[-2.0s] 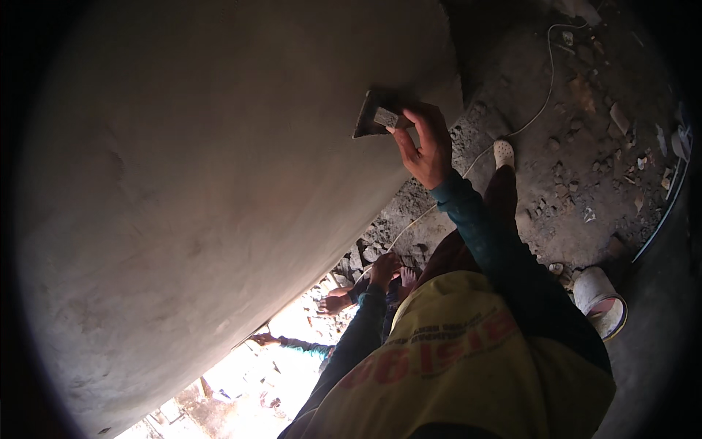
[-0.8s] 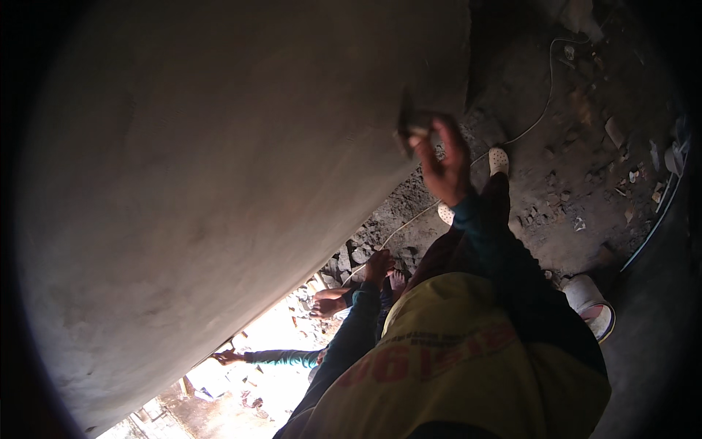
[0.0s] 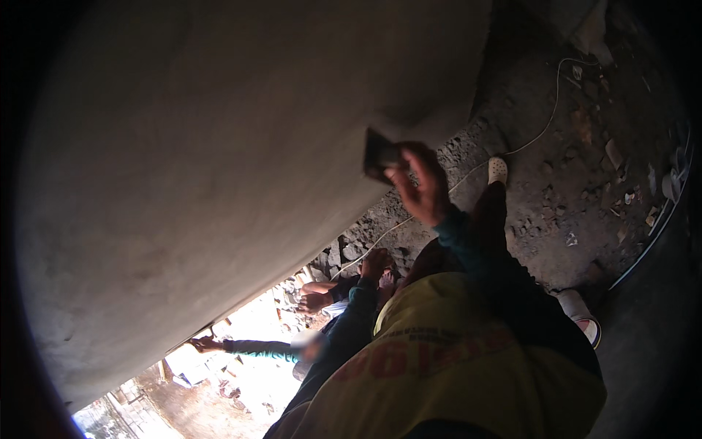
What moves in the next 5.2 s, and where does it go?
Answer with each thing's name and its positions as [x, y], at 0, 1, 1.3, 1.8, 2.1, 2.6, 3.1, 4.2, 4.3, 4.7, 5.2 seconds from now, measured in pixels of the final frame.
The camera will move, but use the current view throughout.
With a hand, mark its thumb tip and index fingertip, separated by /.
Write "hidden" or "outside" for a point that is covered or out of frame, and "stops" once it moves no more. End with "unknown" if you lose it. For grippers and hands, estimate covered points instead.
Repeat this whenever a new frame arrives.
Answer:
steel finishing trowel with wooden handle: [382, 156] [390, 158] [402, 167] [481, 92] [471, 76] [482, 61] [497, 74] [383, 112] [377, 110] [393, 124] [387, 92]
left hand: [379, 258]/[381, 252] [375, 264]/[380, 259] [372, 262]/[375, 257] [377, 257]/[381, 254] [373, 249]/[378, 243] [392, 253]/[401, 249] [415, 254]/[417, 250] [453, 292]/[452, 290] [452, 290]/[451, 288] [439, 240]/[437, 237] [421, 209]/[419, 210]
right hand: [384, 177]/[389, 155] [406, 171]/[399, 151] [418, 177]/[404, 153] [494, 95]/[497, 80] [481, 83]/[483, 63] [500, 71]/[494, 47] [520, 85]/[507, 61] [410, 109]/[377, 115] [404, 105]/[371, 112] [411, 124]/[390, 128] [395, 87]/[387, 79]

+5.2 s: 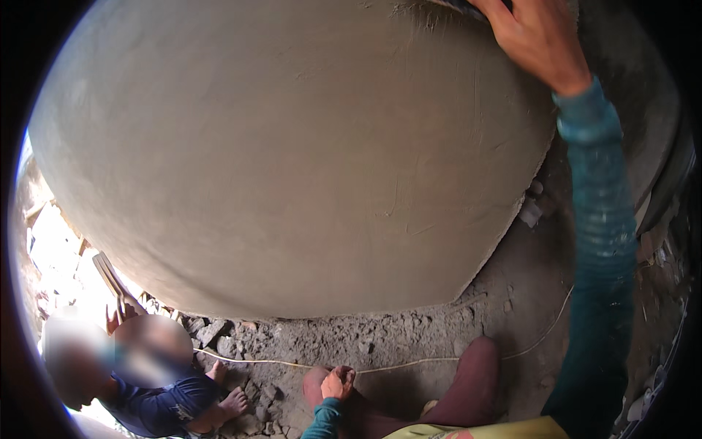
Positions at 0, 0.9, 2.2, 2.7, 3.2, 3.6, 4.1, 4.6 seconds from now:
steel finishing trowel with wooden handle: [463, 7] [462, 26] [501, 136] [504, 230] [492, 212] [422, 255] [497, 250] [413, 262]
left hand: [353, 372]/[348, 372] [352, 363]/[348, 362] [351, 367]/[348, 367] [349, 369]/[345, 368] [348, 370]/[343, 369] [348, 369]/[344, 368] [342, 370]/[335, 366] [340, 370]/[333, 367]
right hand: outside [493, 58]/[492, 27] [516, 157]/[518, 132] [495, 252]/[502, 237] [487, 224]/[500, 213] [422, 270]/[427, 254] [495, 254]/[498, 243] [415, 276]/[427, 265]

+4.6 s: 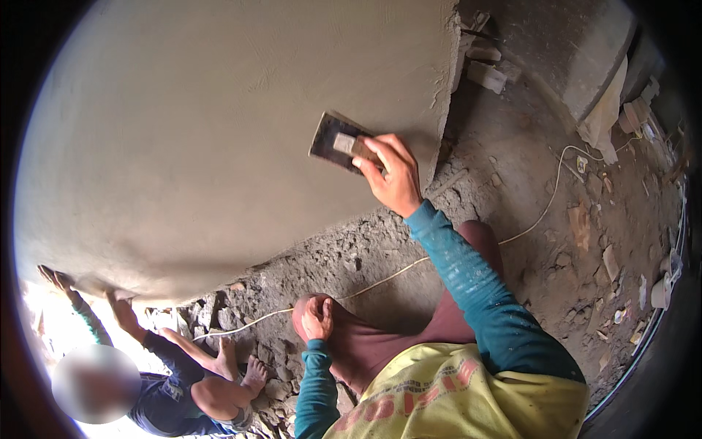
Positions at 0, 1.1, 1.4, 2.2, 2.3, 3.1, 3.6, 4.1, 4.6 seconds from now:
steel finishing trowel with wooden handle: [347, 145] [427, 114] [376, 143] [424, 130] [386, 137] [406, 153] [386, 159] [309, 194] [429, 158]
left hand: [329, 300]/[322, 299] [326, 302]/[322, 301] [325, 300]/[321, 300] [324, 303]/[320, 303] [323, 303]/[319, 303] [322, 305]/[319, 305] [323, 304]/[320, 305] [325, 302]/[321, 302] [352, 266]/[350, 264]
right hand: [356, 161]/[365, 144] [419, 127]/[433, 120] [378, 162]/[390, 149] [418, 141]/[432, 136] [387, 157]/[400, 147] [403, 164]/[413, 157] [386, 178]/[397, 168] [314, 207]/[322, 195] [421, 168]/[432, 163]

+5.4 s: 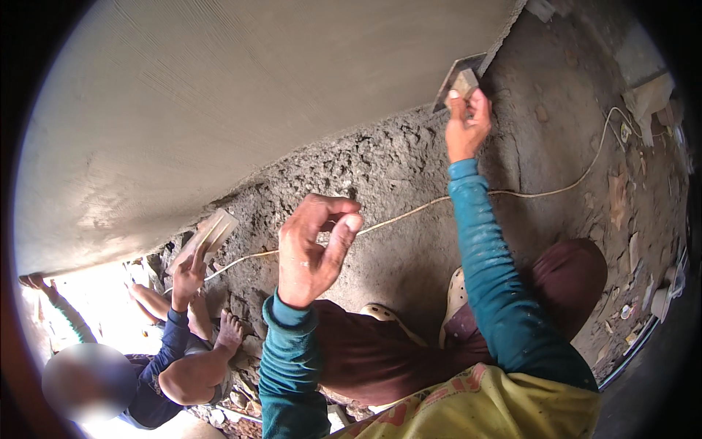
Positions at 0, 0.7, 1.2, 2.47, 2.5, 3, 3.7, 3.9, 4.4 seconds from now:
steel finishing trowel with wooden handle: [461, 82] [468, 89] [353, 119] [250, 158] [241, 170] [472, 81] [397, 98] [472, 80] [465, 50]
left hand: [357, 219]/[350, 210] [362, 276]/[348, 258] [359, 291]/[348, 277] [353, 309]/[343, 290] [352, 308]/[343, 289] [344, 308]/[333, 292] [368, 265]/[351, 256] [460, 248]/[452, 228] [416, 276]/[413, 259]
right hand: [450, 92]/[466, 89] [461, 97]/[470, 93] [347, 137]/[358, 131] [266, 168]/[276, 155] [251, 180]/[259, 166] [468, 80]/[479, 73] [388, 114]/[390, 109] [467, 87]/[470, 82] [459, 54]/[470, 49]

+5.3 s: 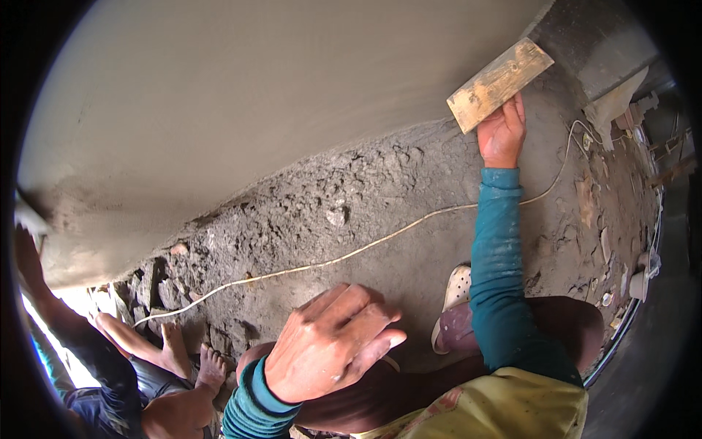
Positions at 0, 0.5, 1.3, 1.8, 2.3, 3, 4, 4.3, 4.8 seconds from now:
steel finishing trowel with wooden handle: [500, 85] [396, 93] [491, 66] [259, 156] [494, 75] [355, 99] [332, 133] [481, 99] [315, 150]
left hand: [397, 338]/[390, 321] [400, 325]/[390, 310] [373, 311]/[366, 293] [193, 216]/[186, 207] [217, 207]/[205, 195] [230, 207]/[227, 202] [246, 212]/[247, 212] [246, 211]/[248, 211] [252, 208]/[254, 207]
right hand: [509, 92]/[506, 73] [413, 99]/[395, 88] [493, 64]/[495, 58] [276, 169]/[281, 147] [501, 79]/[497, 64] [359, 123]/[375, 103] [342, 150]/[347, 130] [485, 100]/[486, 90] [325, 162]/[334, 146]

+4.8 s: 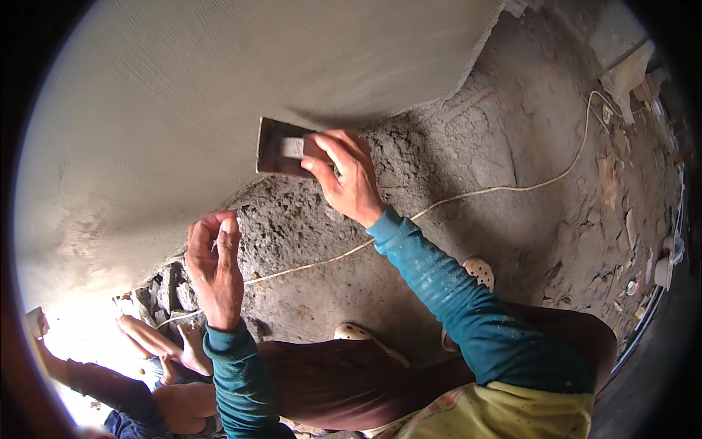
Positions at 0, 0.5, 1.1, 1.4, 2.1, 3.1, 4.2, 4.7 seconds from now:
steel finishing trowel with wooden handle: [294, 149] [464, 82] [259, 172] [349, 148] [321, 123] [330, 126] [248, 183] [258, 137]
left hand: [227, 220]/[232, 218] [227, 225]/[234, 218] [206, 242]/[211, 236] [200, 247]/[204, 241] [200, 247]/[203, 240] [198, 258]/[203, 249] [180, 264]/[184, 258] [163, 269]/[167, 260]
right hand: [306, 160]/[314, 142] [464, 84]/[465, 76] [268, 186]/[274, 159] [351, 155]/[359, 133] [321, 122]/[331, 126] [325, 138]/[338, 126] [247, 185]/[258, 185] [256, 137]/[272, 137]

